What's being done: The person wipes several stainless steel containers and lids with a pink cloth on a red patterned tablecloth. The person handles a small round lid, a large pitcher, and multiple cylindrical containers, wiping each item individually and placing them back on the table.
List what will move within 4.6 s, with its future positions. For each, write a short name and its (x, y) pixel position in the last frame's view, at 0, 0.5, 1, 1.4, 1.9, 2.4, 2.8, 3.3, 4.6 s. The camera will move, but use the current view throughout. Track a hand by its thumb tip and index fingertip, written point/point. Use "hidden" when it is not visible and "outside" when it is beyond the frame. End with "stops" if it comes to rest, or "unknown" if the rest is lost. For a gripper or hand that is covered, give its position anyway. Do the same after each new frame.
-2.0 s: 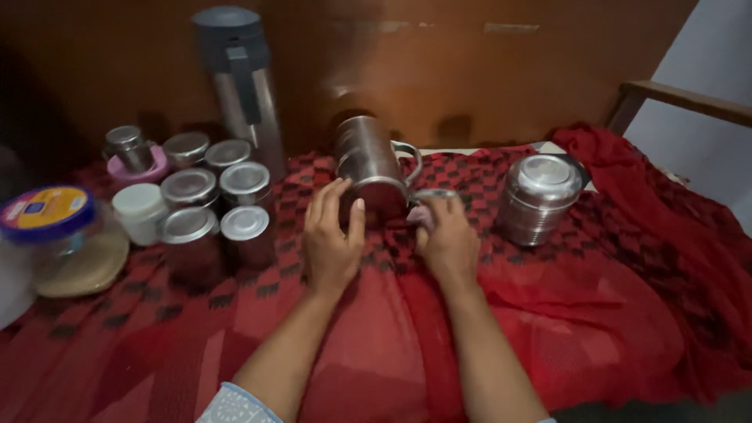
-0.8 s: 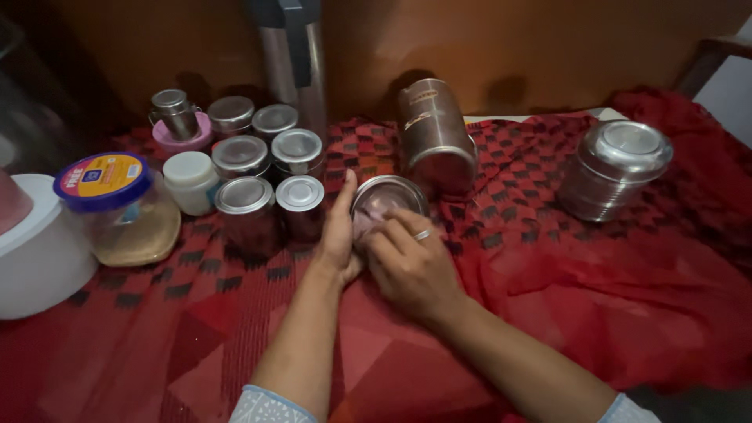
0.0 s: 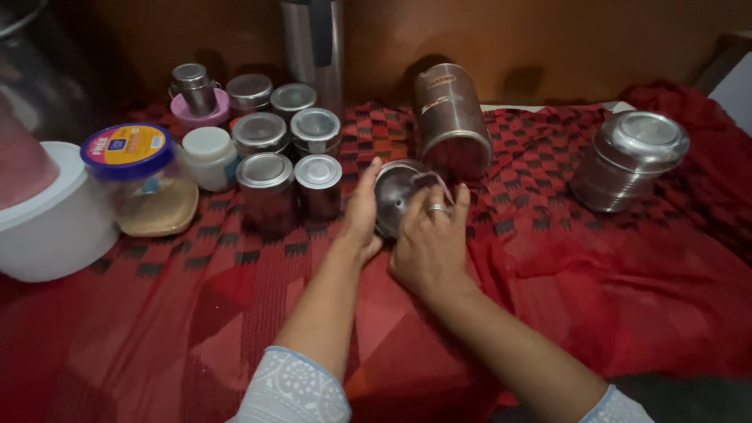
round steel lid: (405, 200) (406, 198) (384, 193) (404, 192) (401, 191) (396, 186) (398, 194) (402, 194) (413, 208)
pink cloth: (435, 186) (399, 198) (411, 223) (396, 214) (389, 186) (386, 186) (389, 198) (386, 179) (431, 213)
left hand: (375, 161)/(407, 171) (372, 163)/(393, 175) (356, 166)/(390, 168) (368, 160)/(399, 169) (360, 162)/(391, 168) (358, 160)/(393, 172) (361, 162)/(399, 177) (359, 165)/(392, 166) (386, 176)/(405, 194)
right hand: (407, 238)/(428, 188) (395, 249)/(395, 194) (442, 189)/(429, 142) (390, 240)/(394, 224) (351, 271)/(386, 186) (337, 255)/(382, 189) (353, 275)/(388, 201) (336, 230)/(384, 175) (451, 198)/(458, 200)

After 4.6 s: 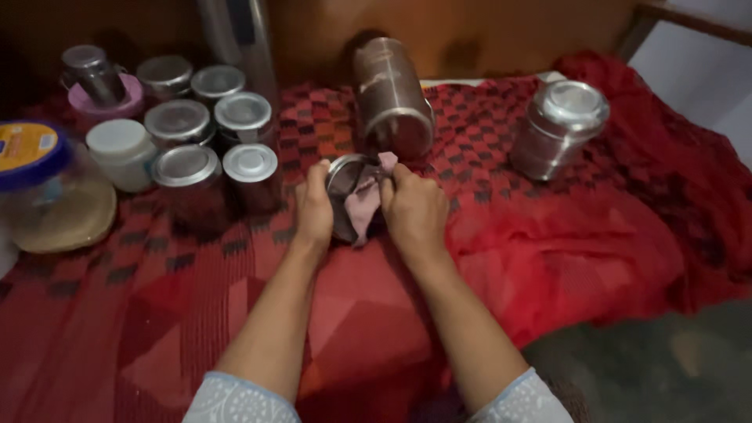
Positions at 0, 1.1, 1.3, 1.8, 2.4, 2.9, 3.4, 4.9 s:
round steel lid: (351, 194) (340, 204) (335, 192) (355, 183) (280, 253) (10, 293) (96, 258) (96, 258)
steel pitcher with handle: (392, 100) (392, 100) (392, 100) (392, 100) (392, 100) (392, 100) (407, 95) (405, 106)
pink cloth: (368, 197) (357, 223) (362, 218) (413, 163) (385, 198) (372, 196) (361, 131) (389, 102)
left hand: (320, 163)/(342, 180) (329, 170)/(339, 179) (324, 173)/(322, 158) (352, 166)/(349, 134) (315, 282)/(323, 254) (161, 257)/(163, 242) (353, 145)/(358, 112) (412, 119)/(351, 66)
right hand: (385, 180)/(393, 182) (365, 209)/(382, 204) (376, 206)/(380, 197) (429, 149)/(442, 146) (395, 175)/(407, 169) (378, 173)/(391, 169) (442, 106)/(442, 107) (425, 108)/(422, 142)

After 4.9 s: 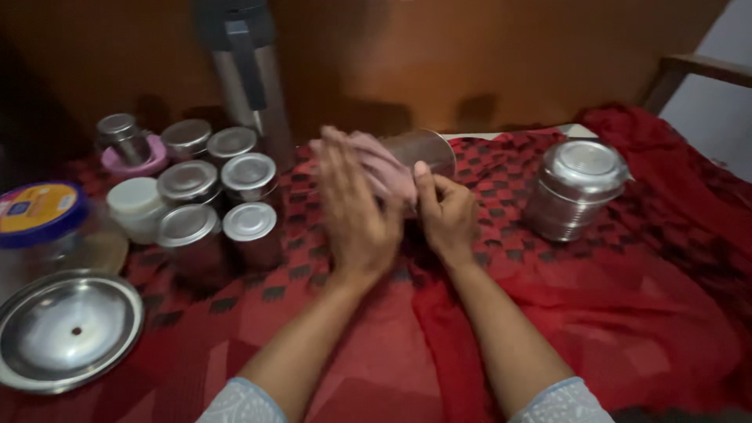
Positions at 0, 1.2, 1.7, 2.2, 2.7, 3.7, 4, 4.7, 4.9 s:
steel pitcher with handle: (405, 165) (386, 191) (394, 195) (372, 222) (375, 224) (387, 213) (391, 203) (370, 203) (380, 193)
pink cloth: (378, 167) (339, 200) (376, 222) (396, 207) (339, 184) (424, 258) (398, 232) (353, 255) (359, 176)
left hand: (401, 183)/(342, 134) (340, 185)/(333, 179) (392, 216)/(356, 166) (482, 256)/(455, 184) (332, 190)/(345, 212) (414, 248)/(405, 194) (391, 232)/(401, 206) (471, 261)/(439, 192) (365, 195)/(340, 145)
right hand: (421, 169)/(422, 199) (353, 257)/(368, 251) (446, 166)/(435, 189) (479, 184)/(433, 206) (447, 185)/(437, 191) (428, 173)/(428, 205) (444, 157)/(444, 191) (450, 173)/(424, 186) (447, 171)/(413, 183)

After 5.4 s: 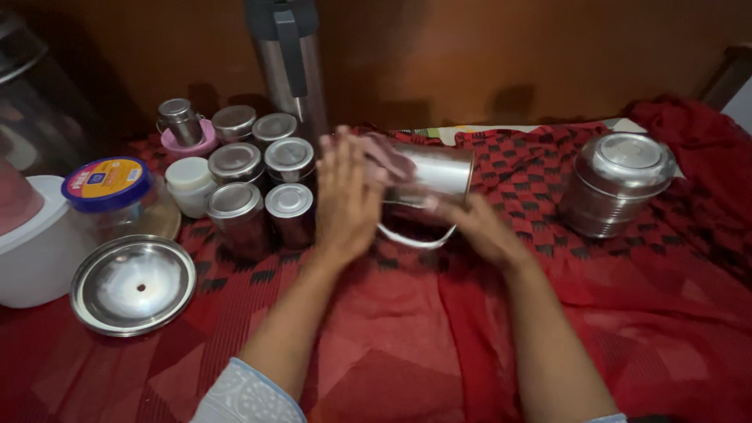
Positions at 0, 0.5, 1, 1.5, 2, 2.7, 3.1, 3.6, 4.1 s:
steel pitcher with handle: (411, 180) (423, 199) (403, 175) (401, 168) (415, 171) (414, 191) (416, 179) (408, 177) (451, 172)
pink cloth: (383, 161) (368, 157) (391, 227) (427, 165) (464, 161) (465, 168) (403, 149) (371, 147) (416, 159)
left hand: (385, 178)/(358, 138) (368, 180)/(359, 145) (399, 188)/(390, 182) (430, 209)/(437, 174) (461, 198)/(467, 169) (472, 220)/(485, 187) (425, 197)/(412, 160) (366, 162)/(354, 126) (391, 170)/(392, 136)
right hand: (432, 207)/(425, 200) (477, 192)/(449, 186) (405, 231)/(401, 195) (423, 206)/(415, 191) (495, 152)/(456, 148) (522, 158)/(477, 167) (487, 164)/(446, 176) (419, 216)/(417, 203) (525, 152)/(495, 158)

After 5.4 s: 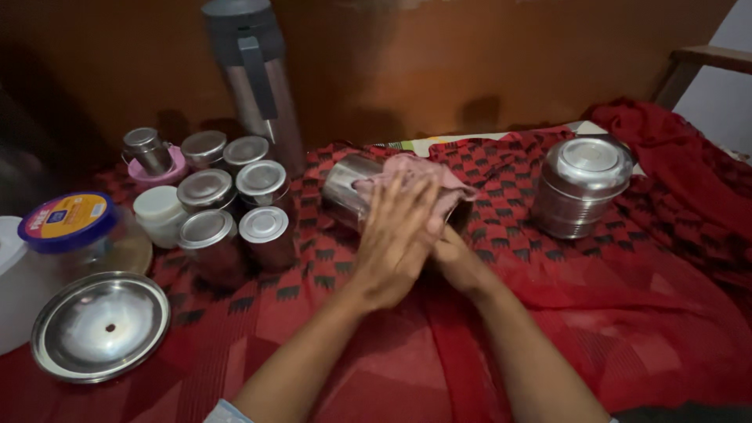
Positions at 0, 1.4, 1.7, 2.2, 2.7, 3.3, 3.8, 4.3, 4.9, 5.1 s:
steel pitcher with handle: (388, 196) (403, 193) (412, 187) (395, 204) (431, 187) (397, 190) (370, 200) (358, 198) (389, 197) (407, 191)
pink cloth: (417, 176) (391, 187) (379, 185) (335, 159) (368, 216) (393, 211) hidden hidden (408, 221) (434, 214)
left hand: (428, 224)/(433, 183) (405, 217)/(396, 197) (379, 207)/(372, 172) (358, 197)/(345, 170) (380, 242)/(374, 224) (409, 244)/(416, 234) (406, 181)/(408, 180) (391, 199)/(391, 200) (438, 250)/(426, 217) (459, 251)/(445, 224)
right hand: (421, 232)/(402, 209) (439, 213)/(442, 192) (446, 198)/(450, 181) (391, 251)/(393, 233) (420, 218)/(410, 206) (411, 236)/(443, 180) (382, 256)/(414, 182) (382, 262)/(406, 187) (410, 234)/(436, 187) (421, 223)/(437, 191)

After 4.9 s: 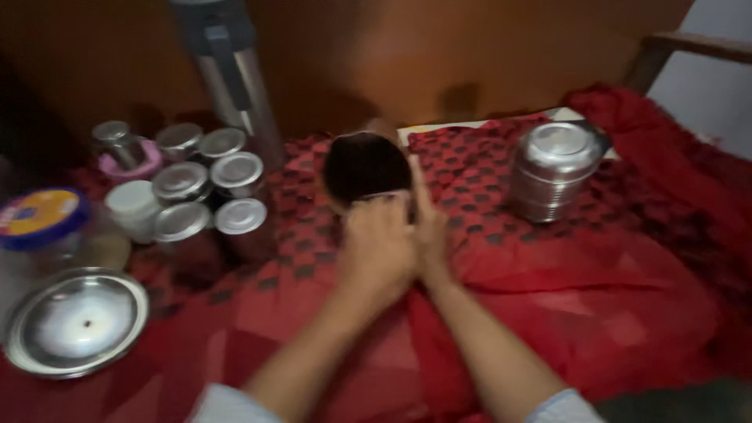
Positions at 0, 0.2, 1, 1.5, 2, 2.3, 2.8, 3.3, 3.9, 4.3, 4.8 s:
round steel lid: (78, 322) (78, 322) (78, 322) (78, 322) (78, 322) (78, 322) (78, 322) (78, 322) (78, 322) (78, 322) (100, 321)
steel pitcher with handle: (368, 174) (385, 168) (376, 155) (354, 146) (358, 134) (352, 149) (354, 140) (347, 141) (333, 151) (324, 166) (324, 166)
pink cloth: (385, 197) (410, 190) (307, 165) (306, 159) (358, 181) (465, 173) (427, 191) (395, 205) (399, 203) (327, 249) (308, 296)
left hand: (415, 225)/(403, 193) (435, 226)/(422, 200) (317, 161)/(303, 148) (308, 149)/(305, 143) (307, 154)/(309, 142) (384, 180)/(295, 107) (387, 182)/(303, 122) (384, 180)/(295, 128) (365, 202)/(272, 160) (207, 274)/(197, 263) (28, 355)/(7, 318)
right hand: (390, 212)/(416, 164) (400, 200)/(417, 167) (408, 171)/(424, 151) (411, 134)/(426, 99) (415, 169)/(421, 162) (481, 145)/(499, 130) (410, 138)/(412, 90) (413, 161)/(436, 139) (381, 199)/(414, 179) (313, 257)/(322, 224) (315, 270)/(301, 277)

